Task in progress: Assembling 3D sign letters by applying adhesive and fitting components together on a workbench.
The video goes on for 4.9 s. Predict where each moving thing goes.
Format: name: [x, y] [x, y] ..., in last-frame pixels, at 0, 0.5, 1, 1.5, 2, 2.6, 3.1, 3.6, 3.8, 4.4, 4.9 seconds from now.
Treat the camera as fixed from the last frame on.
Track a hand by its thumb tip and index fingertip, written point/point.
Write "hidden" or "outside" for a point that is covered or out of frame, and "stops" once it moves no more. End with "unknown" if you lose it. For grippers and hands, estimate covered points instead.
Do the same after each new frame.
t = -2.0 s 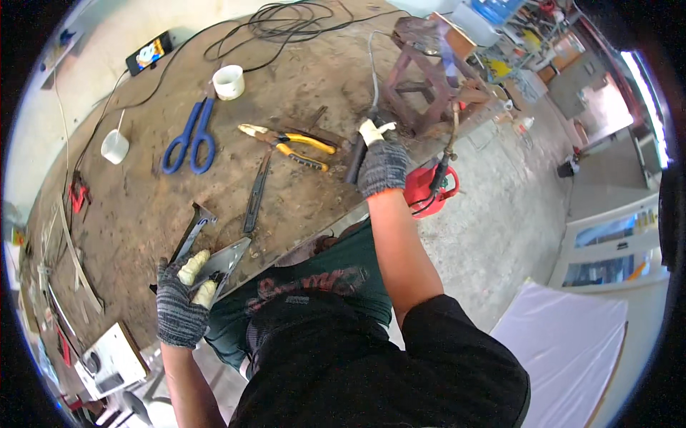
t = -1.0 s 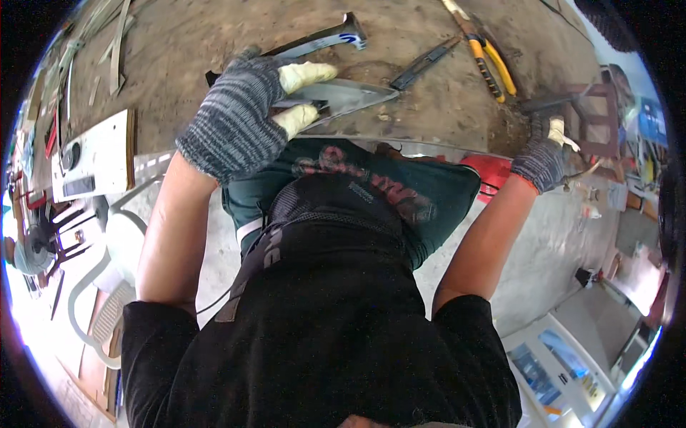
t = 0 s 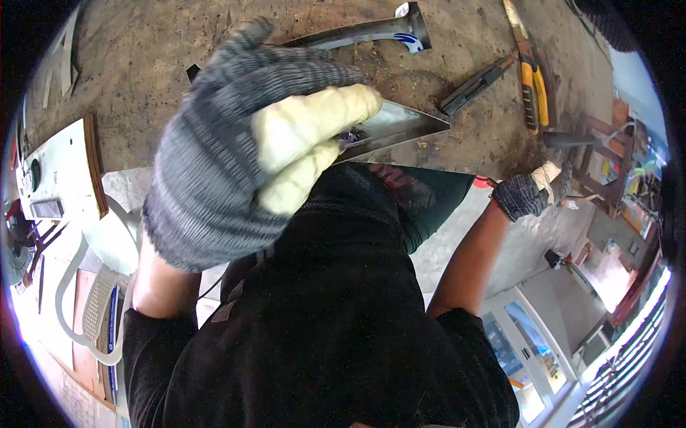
metal 3D letter N: [359, 107] [342, 101] [347, 116] [350, 122] [349, 101] [342, 82] [336, 84] [343, 86] [341, 77] [349, 88] [356, 88]
left hand: [325, 142]/[358, 94] [269, 133]/[278, 81] [278, 145]/[309, 102] [283, 168]/[301, 125] [292, 157]/[331, 101] [259, 105]/[327, 91] [247, 108]/[315, 97] [254, 110]/[328, 99] [262, 107]/[344, 98] [276, 101]/[335, 103] [310, 122]/[343, 105]
right hand: [546, 161]/[556, 163] [549, 156]/[560, 159] [544, 154]/[554, 154] [549, 145]/[558, 150] [543, 149]/[554, 149] [360, 181]/[383, 159] [348, 188]/[353, 175] [360, 197]/[357, 177] [368, 195]/[370, 175] [368, 209]/[381, 174] [354, 191]/[376, 148]

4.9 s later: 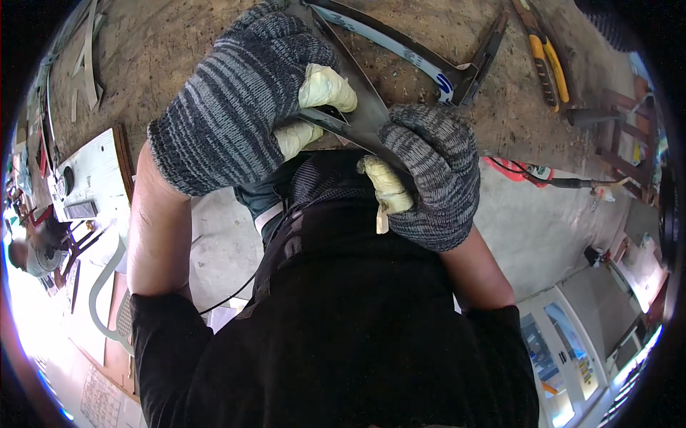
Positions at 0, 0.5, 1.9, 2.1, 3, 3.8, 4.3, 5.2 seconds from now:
metal 3D letter N: [357, 77] [354, 71] [343, 62] [339, 55] [336, 75] [348, 84] [355, 87] [357, 72]
thin flux brush stick: hidden hidden hidden hidden hidden [433, 126] [429, 145] hidden
left hand: [318, 115]/[346, 95] [324, 119]/[348, 96] [320, 127]/[340, 101] [321, 129]/[334, 99] [303, 119]/[322, 99] [299, 122]/[320, 105] [302, 126]/[327, 105] [322, 136]/[338, 117]
right hand: [370, 179]/[382, 132] [368, 161]/[379, 126] unknown

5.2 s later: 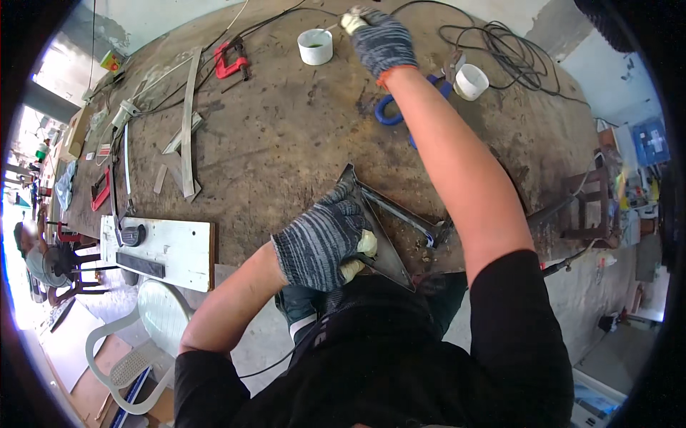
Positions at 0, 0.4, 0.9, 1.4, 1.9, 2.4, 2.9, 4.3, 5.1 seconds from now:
metal 3D letter N: [377, 230] [373, 228] [374, 234] [371, 229] [376, 236] [381, 246] [371, 242] stops
left hand: [358, 266]/[368, 255] [354, 267]/[358, 250] [351, 262]/[363, 252] [349, 261]/[358, 253] [349, 262]/[360, 252] [364, 261]/[377, 248] [358, 258]/[371, 247] [345, 257]/[358, 243] [350, 255]/[361, 246]
right hand: [349, 17]/[348, 16] [439, 62]/[445, 69] [470, 83]/[477, 84] [442, 137]/[447, 125] [437, 140]/[449, 136] [391, 243]/[395, 233] [387, 297]/[395, 256] [424, 308]/[426, 275] [433, 323]/[438, 280]

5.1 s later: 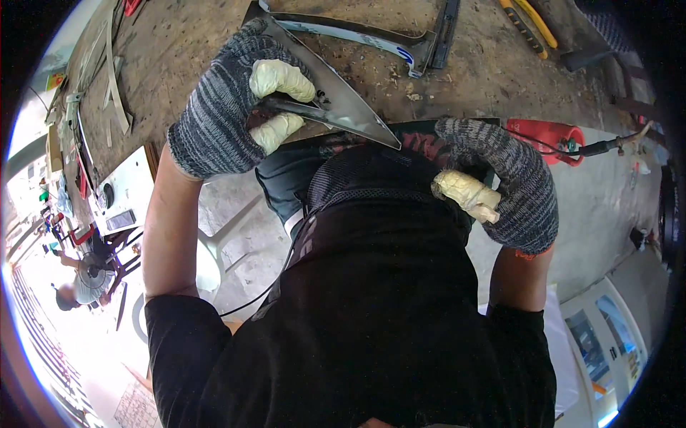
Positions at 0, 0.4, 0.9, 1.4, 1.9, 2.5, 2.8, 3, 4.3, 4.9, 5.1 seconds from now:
soldering iron with bent shaft and black handle: [611, 49] [611, 49] [611, 49] [611, 49] [603, 38] [584, 129] [497, 146] [473, 145] [456, 163] stops
left hand: [297, 113]/[304, 93] [297, 115]/[308, 74] [299, 109]/[314, 80] [289, 120]/[303, 98] [293, 119]/[302, 104] [296, 113]/[304, 93] [298, 116]/[304, 92] [310, 118]/[314, 94] [294, 111]/[308, 92] stops
right hand: [447, 209]/[450, 135] [463, 189]/[467, 135] [469, 177]/[472, 131] [586, 76]/[593, 72] [570, 28]/[579, 32] [561, 217]/[550, 164] [509, 243]/[502, 210] [500, 229]/[494, 206] [471, 244]/[466, 221] [468, 251]/[462, 222] [466, 253]/[459, 226]

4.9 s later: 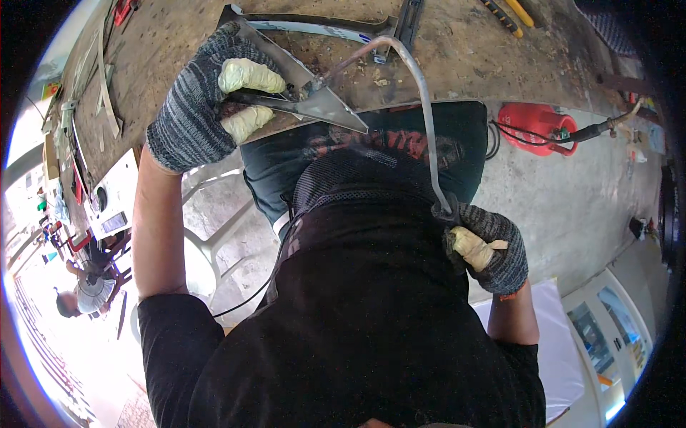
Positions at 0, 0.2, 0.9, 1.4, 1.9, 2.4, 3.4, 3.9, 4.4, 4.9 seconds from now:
metal 3D letter N: [296, 73] [296, 72] [295, 71] [296, 71] [298, 73] [293, 67] [298, 61] [313, 64] [293, 75] [277, 68]
soldering iron with bent shaft and black handle: [431, 150] [432, 151] [424, 152] [423, 148] [555, 153] hidden [597, 27] [598, 25] hidden hidden
left hand: [268, 108]/[276, 87] [267, 105]/[275, 87] [266, 108]/[275, 88] [264, 106]/[276, 87] [260, 107]/[273, 85] [262, 111]/[271, 94] [270, 116]/[278, 94] [274, 95]/[281, 76] [271, 107]/[282, 72] [188, 76]/[180, 54]
right hand: [453, 239]/[445, 210] [450, 241]/[443, 215] [448, 242]/[439, 211] [441, 236]/[437, 205] [532, 228]/[516, 186] [596, 104]/[595, 88] [553, 2]/[550, 9] [561, 21]/[562, 20] [575, 50]/[588, 60] [573, 56]/[583, 73]

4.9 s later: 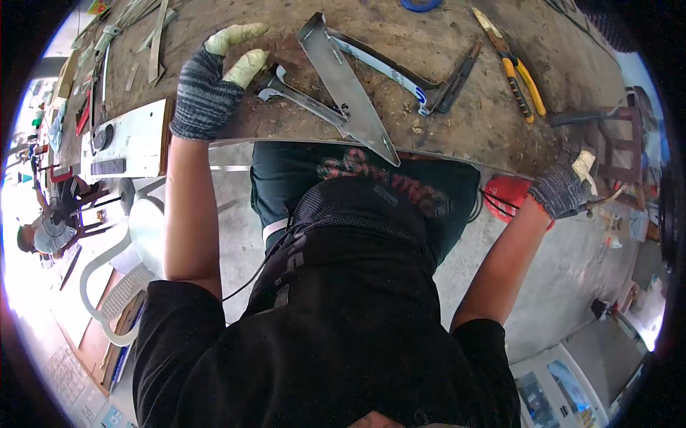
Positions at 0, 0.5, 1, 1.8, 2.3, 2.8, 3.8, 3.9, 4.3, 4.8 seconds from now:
metal 3D letter N: [345, 86] [345, 86] [345, 86] [406, 3] outside outside [302, 56] [302, 52] [277, 27] [273, 28]
left hand: [261, 56]/[263, 33] [244, 47]/[245, 31] [238, 47]/[240, 30] [235, 50]/[231, 34] [236, 49]/[234, 33] [225, 49]/[231, 32] [272, 56]/[287, 48] [267, 48]/[283, 44] [228, 40]/[240, 29] [219, 35]/[241, 26]
right hand: [572, 146]/[576, 162] [576, 158]/[589, 146] [445, 137]/[480, 84] [470, 55]/[453, 19] [548, 46]/outside [410, 66]/[418, 5] [376, 99]/[340, 47] [371, 95]/[337, 41] outside outside

